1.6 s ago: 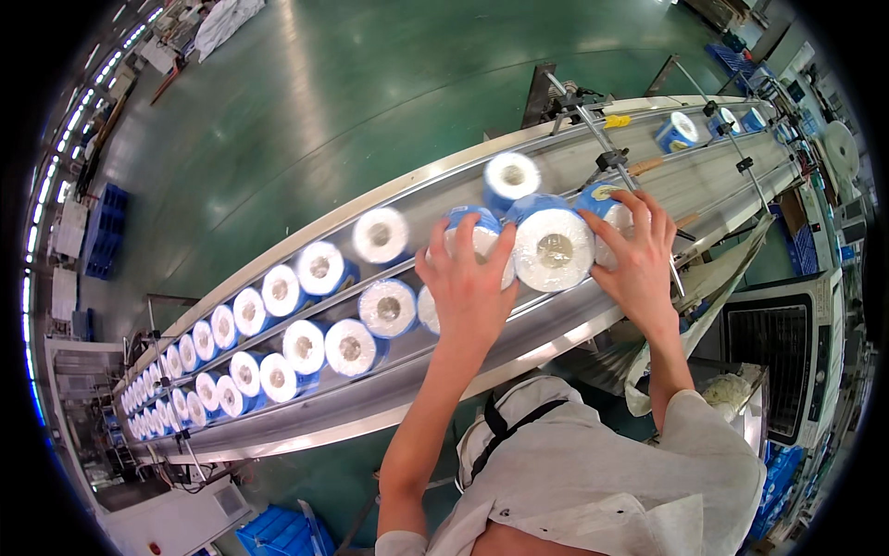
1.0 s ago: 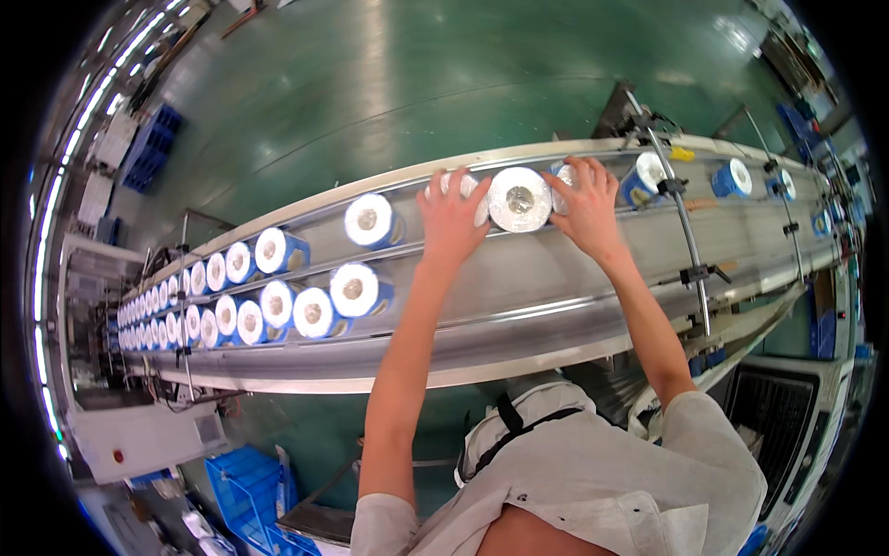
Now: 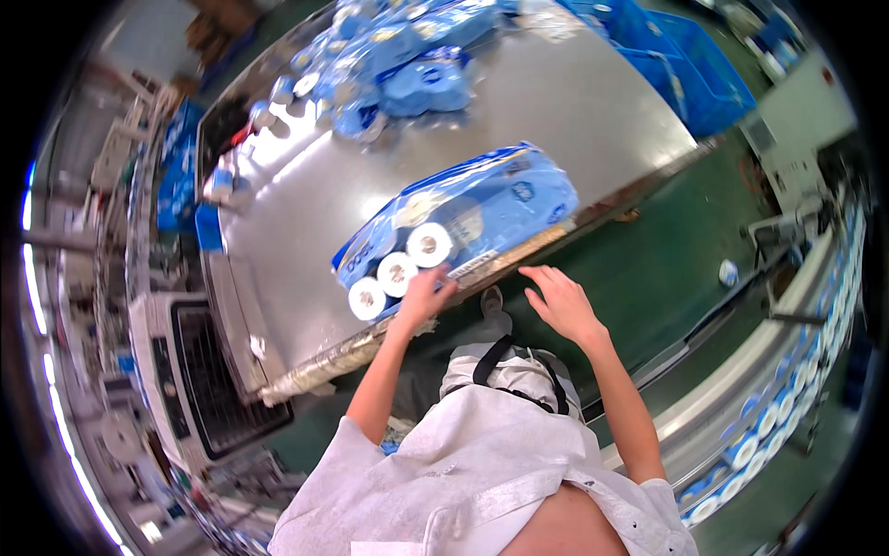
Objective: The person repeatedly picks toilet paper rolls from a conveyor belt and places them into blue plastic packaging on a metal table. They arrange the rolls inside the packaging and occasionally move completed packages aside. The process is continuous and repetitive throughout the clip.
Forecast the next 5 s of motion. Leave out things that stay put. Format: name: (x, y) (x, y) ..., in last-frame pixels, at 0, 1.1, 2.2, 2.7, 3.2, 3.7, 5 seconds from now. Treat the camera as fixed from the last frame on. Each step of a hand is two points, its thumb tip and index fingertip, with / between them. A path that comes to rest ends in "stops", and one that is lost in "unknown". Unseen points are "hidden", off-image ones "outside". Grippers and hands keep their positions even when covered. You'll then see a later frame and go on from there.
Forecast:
bunch of three wrapped toilet rolls: (397, 274) (455, 264) (641, 540) (662, 511) hidden hidden hidden
slit blue plastic packaging bag: (472, 211) (472, 211) hidden hidden (465, 215) (460, 246) (439, 252)
left hand: (451, 281)/(444, 267) (444, 294)/(430, 266) (658, 505)/(665, 527) (668, 489)/(683, 499) (510, 267)/(513, 259) (388, 300)/(377, 296) (428, 223)/(429, 196)
right hand: (529, 294)/(526, 273) (489, 264)/(471, 242) (611, 528)/(622, 544) (627, 504)/(640, 525) (635, 329)/(648, 312) (472, 255)/(472, 233) (479, 234)/(484, 222)

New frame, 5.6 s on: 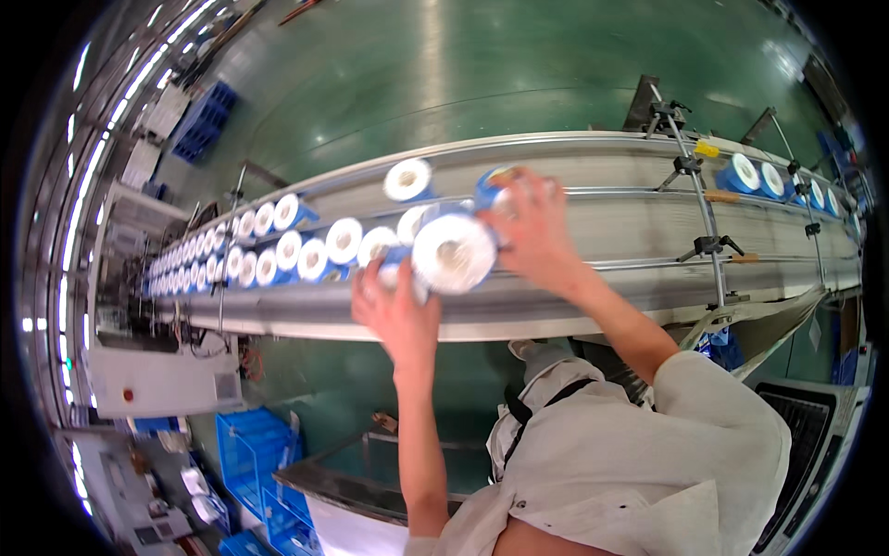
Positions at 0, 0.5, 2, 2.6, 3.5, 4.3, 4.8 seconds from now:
bunch of three wrapped toilet rolls: (453, 252) (533, 166) hidden hidden hidden hidden hidden
slit blue plastic packaging bag: hidden hidden outside (655, 519) (716, 349) (669, 340) (724, 404)
left hand: (425, 298)/(409, 267) (499, 188)/(503, 158) (622, 553)/(615, 555) (620, 497)/(623, 486) (699, 344)/(696, 330) (692, 341)/(693, 332) (713, 369)/(716, 354)
right hand: (492, 247)/(481, 224) (563, 177)/(554, 150) (524, 536)/outside (632, 503)/(638, 486) (643, 506)/(660, 521) (645, 495)/(660, 509) (598, 550)/outside

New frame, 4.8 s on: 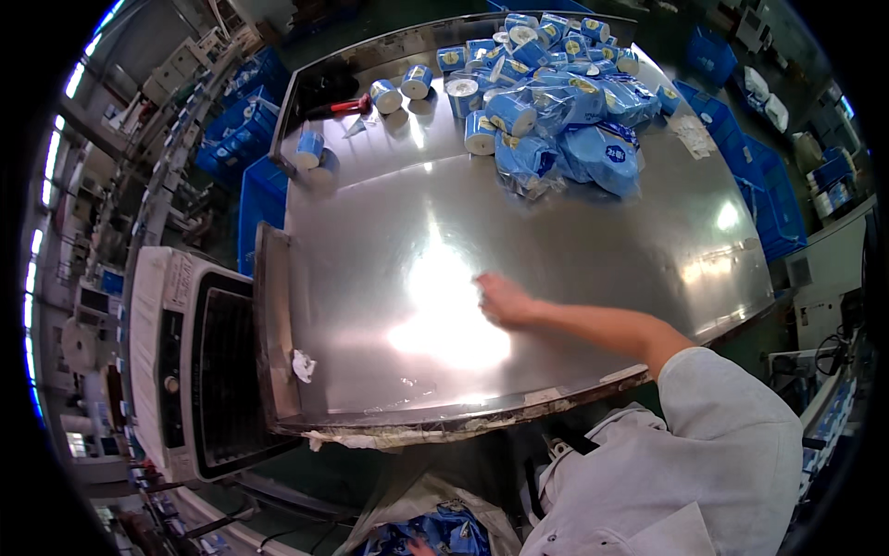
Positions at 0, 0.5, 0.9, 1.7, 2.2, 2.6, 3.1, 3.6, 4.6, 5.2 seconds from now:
blue plastic toilet roll bag: (594, 156) (604, 153) (607, 234) (538, 297) (584, 317) (602, 322) (672, 214) (590, 166) (372, 306) (363, 303)
left hand: (410, 519)/(404, 522) (418, 444)/(416, 439) (543, 333)/(519, 326) (446, 372)/(440, 359) (645, 360)/(612, 237) (668, 339)/(633, 246) (680, 276)/(665, 231) (572, 279)/(543, 252) (400, 353)/(374, 331) (523, 385)/(512, 355)
right hand: (481, 306)/(479, 279) (539, 205)/(545, 207) (564, 373)/(571, 380) (617, 254)/(619, 271) (625, 324)/(649, 322) (677, 332)/(693, 318) (718, 269)/(664, 180) (645, 68)/(603, 44) (573, 283)/(584, 258) (592, 355)/(595, 354)

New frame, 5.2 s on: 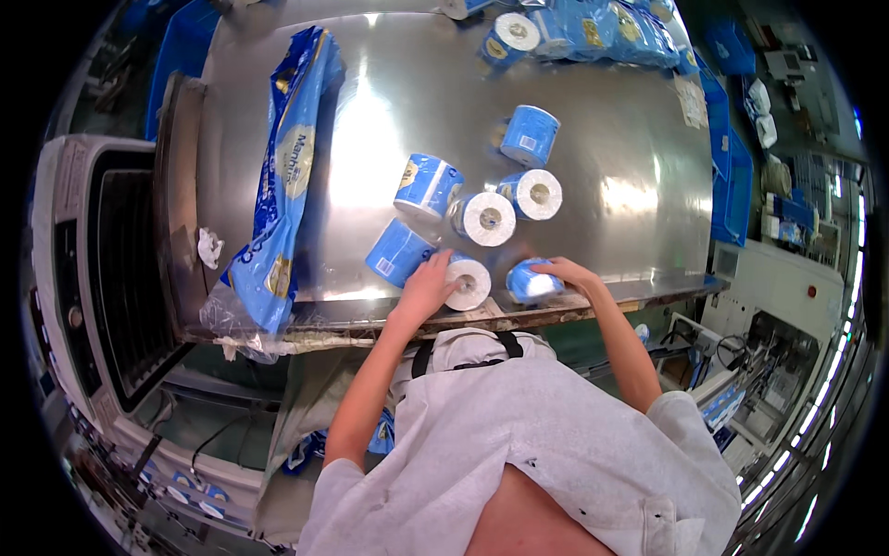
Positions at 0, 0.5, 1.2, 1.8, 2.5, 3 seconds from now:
toilet roll in crumpled blue wrapper: (535, 281) (425, 271) (125, 46) hidden hidden hidden
blue-wrapped toilet roll: (400, 252) (400, 252) (400, 252) (418, 257) (429, 285) (394, 341)
left hand: (458, 288)/(452, 252) (416, 274)/(408, 248) (145, 68)/(157, 59) (434, 286)/(397, 230) (413, 320)/(423, 264) (380, 390)/(373, 288)
right hand: (534, 270)/(533, 267) (455, 218)/(455, 182) (429, 177)/(448, 166) (333, 137)/(331, 125) (427, 274)/(424, 248) (462, 235)/(459, 266)

